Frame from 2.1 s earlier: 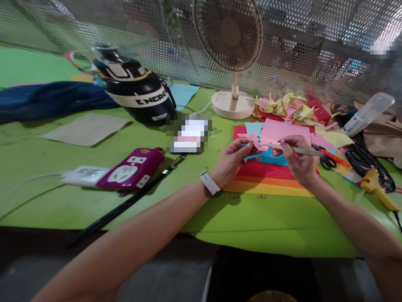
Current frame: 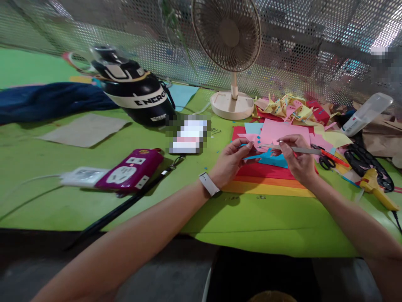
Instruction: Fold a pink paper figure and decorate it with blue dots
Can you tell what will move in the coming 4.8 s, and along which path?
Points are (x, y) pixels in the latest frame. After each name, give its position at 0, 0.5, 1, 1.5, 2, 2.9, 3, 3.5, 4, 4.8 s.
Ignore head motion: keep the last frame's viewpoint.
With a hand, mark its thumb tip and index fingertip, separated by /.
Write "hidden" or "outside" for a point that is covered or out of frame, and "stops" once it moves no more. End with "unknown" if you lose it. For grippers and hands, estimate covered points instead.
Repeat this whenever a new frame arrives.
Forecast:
metal tweezers: (293, 149) (293, 150) (297, 147) (297, 147) (296, 147) (295, 148) (295, 148) (295, 148) (301, 138) (290, 147)
thin blue paper strip: (251, 157) (247, 147) (246, 146) (246, 146) (247, 146) (247, 146) (247, 146) (247, 146) (247, 146) hidden
left hand: (255, 145)/(250, 145) (257, 148)/(249, 145) (257, 148)/(249, 144) (257, 148)/(251, 145) (259, 149)/(252, 146) (260, 154)/(250, 147) (260, 153)/(251, 147) (260, 153)/(250, 146) (260, 153)/(251, 145) (258, 148)/(248, 144)
right hand: (280, 144)/(280, 142) (280, 145)/(280, 143) (285, 139)/(285, 140) (285, 139)/(285, 140) (284, 140)/(284, 140) (283, 141)/(283, 141) (283, 141)/(284, 141) (284, 141)/(284, 141) (298, 131)/(290, 129) (277, 144)/(273, 142)

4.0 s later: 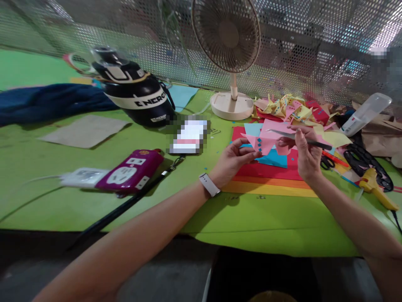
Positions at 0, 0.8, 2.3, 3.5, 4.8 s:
pink folded paper figure with blue dots: (263, 145) (259, 147) (272, 158) (271, 160) (271, 161)
metal tweezers: (300, 138) (289, 148) (284, 149) stops
left hand: (259, 153)/(251, 145) (258, 148)/(248, 144) (267, 157)/(264, 160) (269, 159)/(262, 165) (271, 163)/(263, 162)
right hand: (297, 131)/(290, 129) (276, 144)/(273, 143) (270, 150)/(271, 141) stops

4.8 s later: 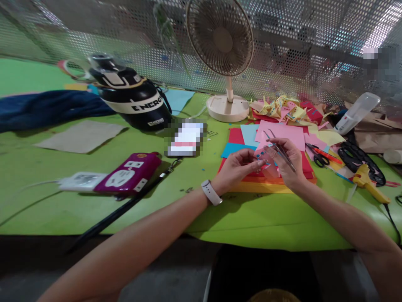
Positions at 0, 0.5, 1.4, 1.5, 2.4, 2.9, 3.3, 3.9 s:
pink folded paper figure with blue dots: (266, 160) (266, 158) (267, 157) (269, 157) (263, 164) (256, 154) (250, 149) (240, 146)
metal tweezers: (280, 151) (279, 151) (282, 152) (285, 149) (278, 152) (295, 137) (287, 152) (304, 172)
left hand: (266, 162)/(259, 161) (265, 161)/(260, 163) (264, 160)/(264, 161) (263, 162)/(265, 156) (273, 173)/(270, 174) (265, 166)/(263, 161) (260, 157)/(256, 153) (257, 153)/(251, 148)
right hand: (264, 148)/(268, 142) (264, 149)/(267, 143) (266, 149)/(267, 143) (269, 146)/(272, 139) (260, 151)/(261, 146) (281, 131)/(280, 127) (283, 153)/(275, 149) (332, 176)/(322, 166)

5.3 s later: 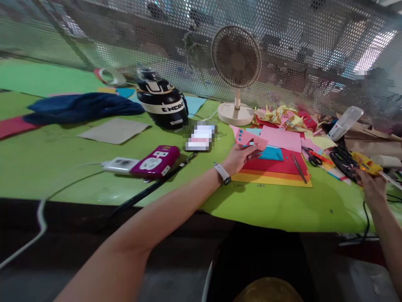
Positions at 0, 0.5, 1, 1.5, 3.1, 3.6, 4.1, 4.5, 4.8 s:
yellow hot glue gun: (366, 164) (285, 148) (283, 154) (282, 154) (281, 154) (287, 153) (322, 150) (333, 169) (344, 172)
left hand: (261, 145)/(258, 145) (261, 147)/(260, 149) (263, 151)/(263, 152) (264, 151)/(263, 153) (264, 151)/(263, 154) (264, 149)/(263, 154) (259, 145)/(257, 145) stops
right hand: (354, 169)/(358, 168) (274, 156)/(277, 154) (271, 162)/(271, 159) (271, 161)/(271, 161) (271, 162)/(272, 161) (275, 161)/(275, 160) (310, 157)/(313, 158) (330, 176)/(336, 169) (341, 181)/(346, 167)

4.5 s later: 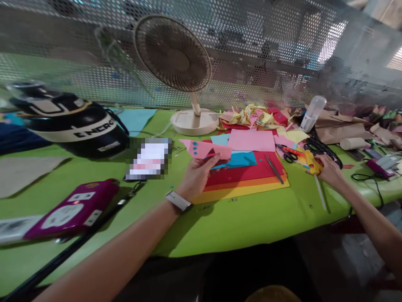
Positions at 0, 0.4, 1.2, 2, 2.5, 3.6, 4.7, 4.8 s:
metal tweezers: (274, 169) (274, 169) (274, 164) (259, 154) (250, 161) (252, 153) stops
yellow hot glue gun: (309, 161) (319, 161) stops
thin blue paper strip: (219, 166) (217, 165) (215, 164) (215, 165) (213, 165) (200, 157) stops
left hand: (224, 155)/(223, 154) (223, 155)/(220, 156) (217, 151)/(215, 152) (217, 150)/(218, 153) (217, 151)/(217, 152) stops
right hand: (308, 168)/(312, 160) (319, 170)/(321, 156) (278, 169)/(271, 158) (260, 152)/(263, 154) (242, 164)/(248, 167) (241, 151)/(246, 152) stops

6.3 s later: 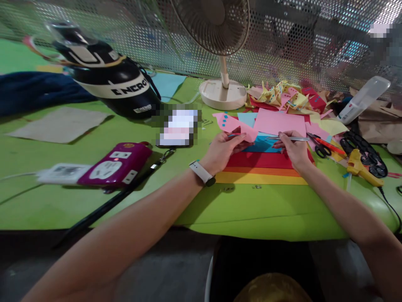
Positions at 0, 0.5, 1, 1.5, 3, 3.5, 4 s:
pink folded paper figure with blue dots: (235, 127) (235, 127) (241, 132) (246, 134) (242, 140) stops
metal tweezers: (287, 138) (289, 138) (297, 139) (294, 141) stops
left hand: (247, 134)/(247, 136) (248, 135)/(248, 137) (257, 141)/(255, 144) (262, 145)/(262, 144) (260, 145)/(259, 143) stops
right hand: (277, 130)/(281, 136) (280, 130)/(285, 132) (287, 128)/(291, 128) (285, 131)/(288, 131) stops

